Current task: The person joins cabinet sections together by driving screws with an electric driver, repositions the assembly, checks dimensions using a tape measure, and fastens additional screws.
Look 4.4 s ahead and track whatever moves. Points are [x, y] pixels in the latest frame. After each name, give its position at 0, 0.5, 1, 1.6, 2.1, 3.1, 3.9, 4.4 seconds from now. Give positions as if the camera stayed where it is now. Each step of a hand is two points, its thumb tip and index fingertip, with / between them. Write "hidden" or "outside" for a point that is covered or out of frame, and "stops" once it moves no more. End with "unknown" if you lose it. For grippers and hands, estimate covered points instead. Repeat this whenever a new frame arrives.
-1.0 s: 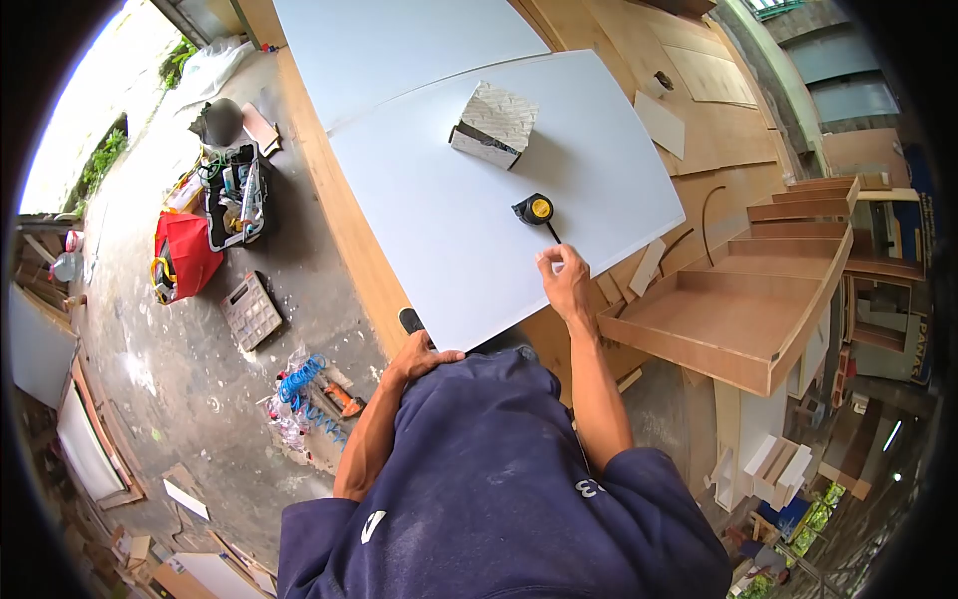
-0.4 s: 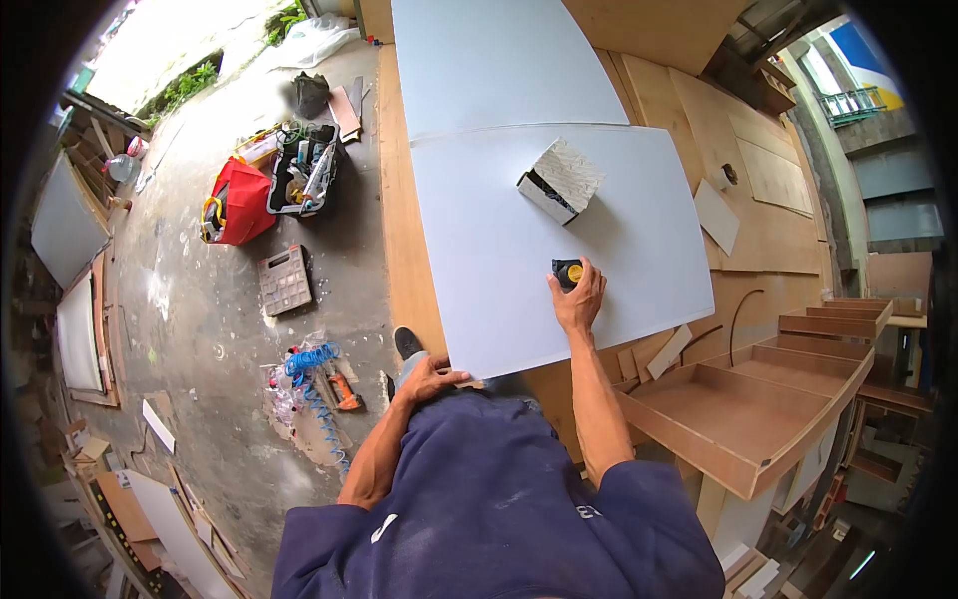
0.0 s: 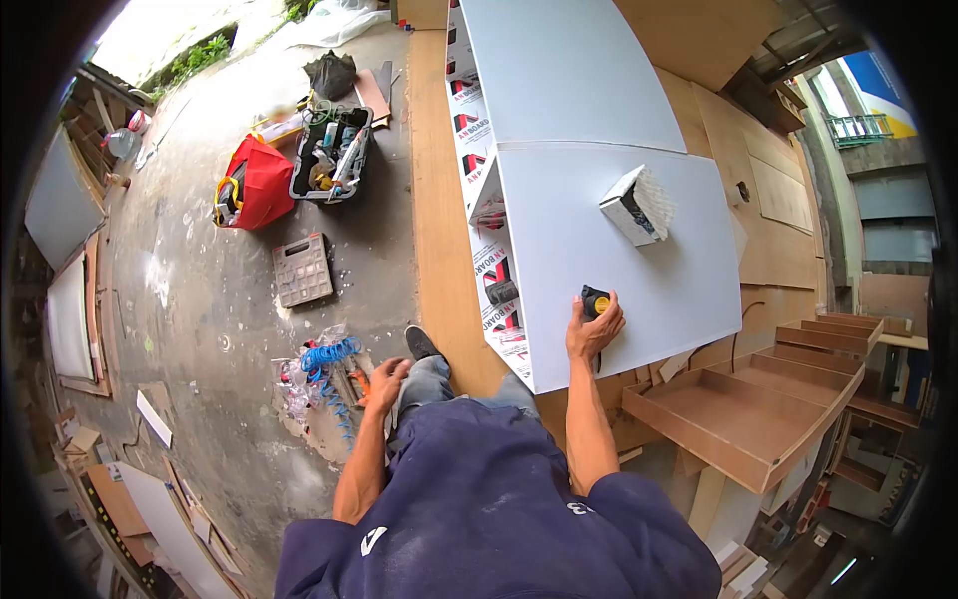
left hand: [407, 366]/[403, 361] [331, 389]/[339, 391] [318, 317]/[324, 321] [337, 158]/[336, 164] [498, 135]/[521, 123] [513, 159]/[544, 143] unknown
right hand: [577, 298]/[613, 291] [558, 258]/[581, 237] [488, 176]/[524, 142] [500, 164]/[516, 148] [514, 157]/[521, 153] [636, 222]/[645, 217] [646, 217]/[652, 212] [650, 214]/[651, 212]

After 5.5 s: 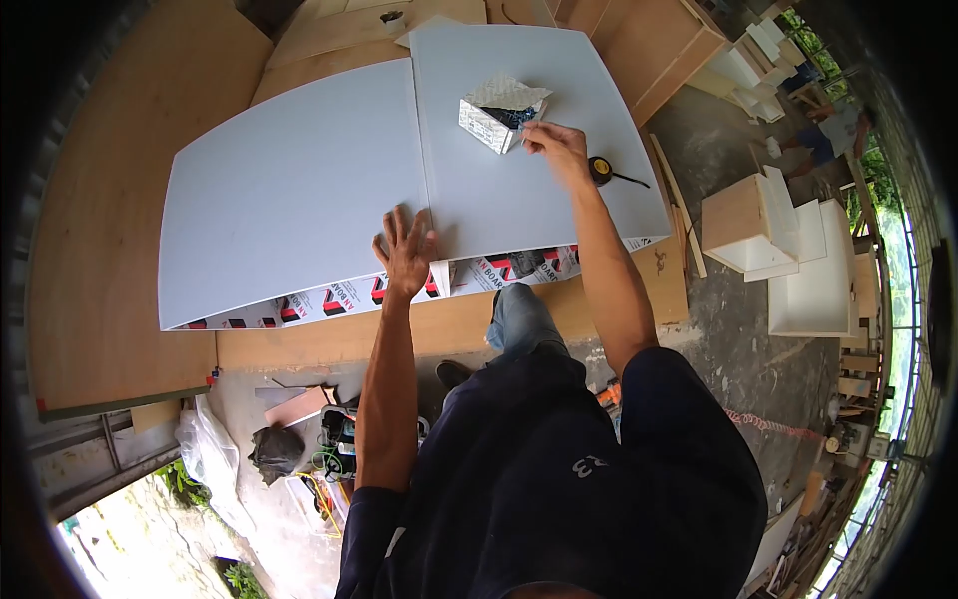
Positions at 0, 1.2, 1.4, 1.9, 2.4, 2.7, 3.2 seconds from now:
few small black screws: [522, 132] [486, 313] [489, 297] [474, 277] [484, 265] [482, 259] [489, 240]
left hand: [430, 236]/[413, 210] [466, 310]/[478, 304] [467, 294]/[479, 287] [469, 272]/[474, 268] [477, 260]/[481, 257] [476, 252]/[482, 254] [483, 239]/[485, 239]
right hand: [525, 132]/[520, 130] [546, 298]/[547, 302] [550, 283]/[553, 286] [526, 273]/[527, 261] [516, 257]/[518, 254] stops

